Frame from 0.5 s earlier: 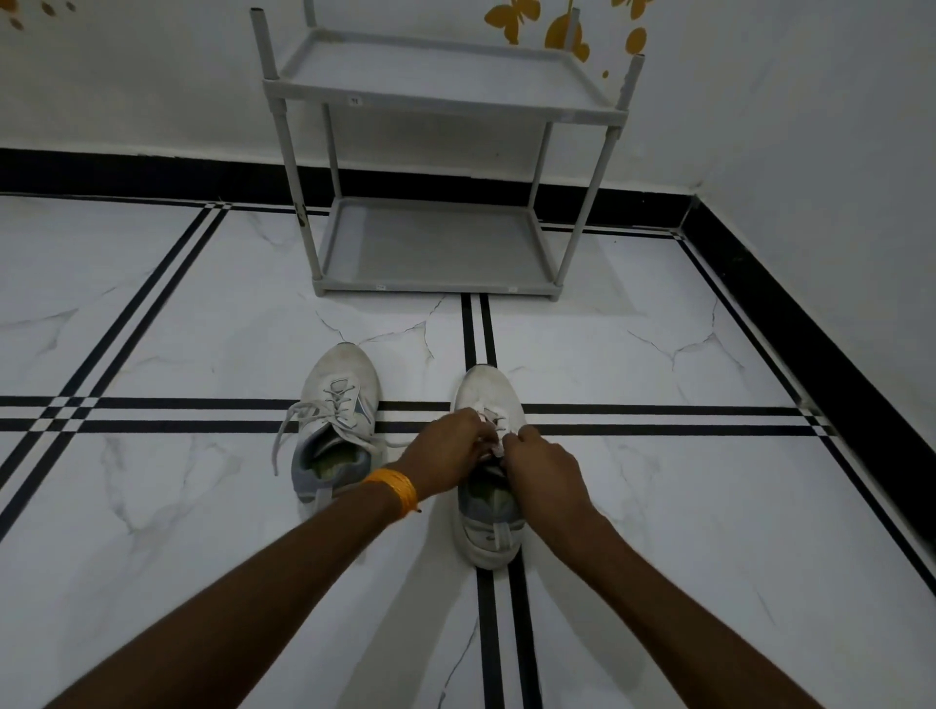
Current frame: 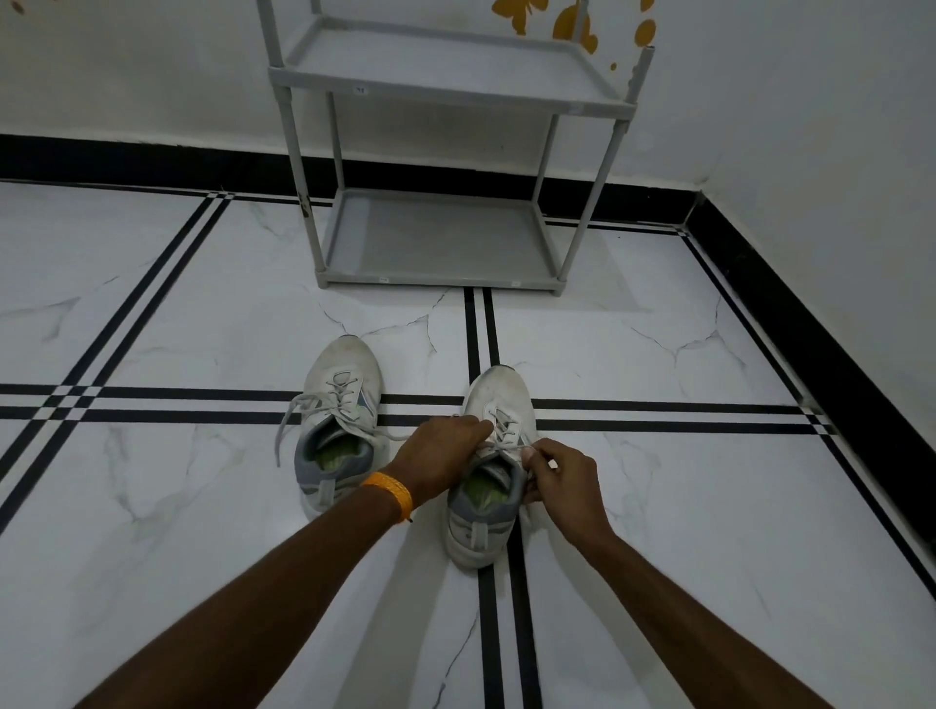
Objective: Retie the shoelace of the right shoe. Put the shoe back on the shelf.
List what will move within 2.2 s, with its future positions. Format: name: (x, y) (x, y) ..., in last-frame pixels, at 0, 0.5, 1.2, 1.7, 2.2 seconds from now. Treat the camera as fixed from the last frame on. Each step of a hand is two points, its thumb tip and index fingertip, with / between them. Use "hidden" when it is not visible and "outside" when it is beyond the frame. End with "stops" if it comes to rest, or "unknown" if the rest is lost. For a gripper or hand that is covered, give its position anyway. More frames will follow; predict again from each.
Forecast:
white and grey sneaker: (490, 465) (490, 463) (432, 412) (471, 330) outside
white and grey sneaker: (338, 422) (338, 422) (362, 418) (393, 331) outside
left hand: (484, 457)/(485, 436) (484, 443)/(480, 430) (351, 418)/(340, 384) (378, 339)/(364, 298) outside
right hand: (528, 447)/(520, 459) (517, 446)/(522, 455) (448, 413)/(453, 415) (503, 339)/(496, 332) outside

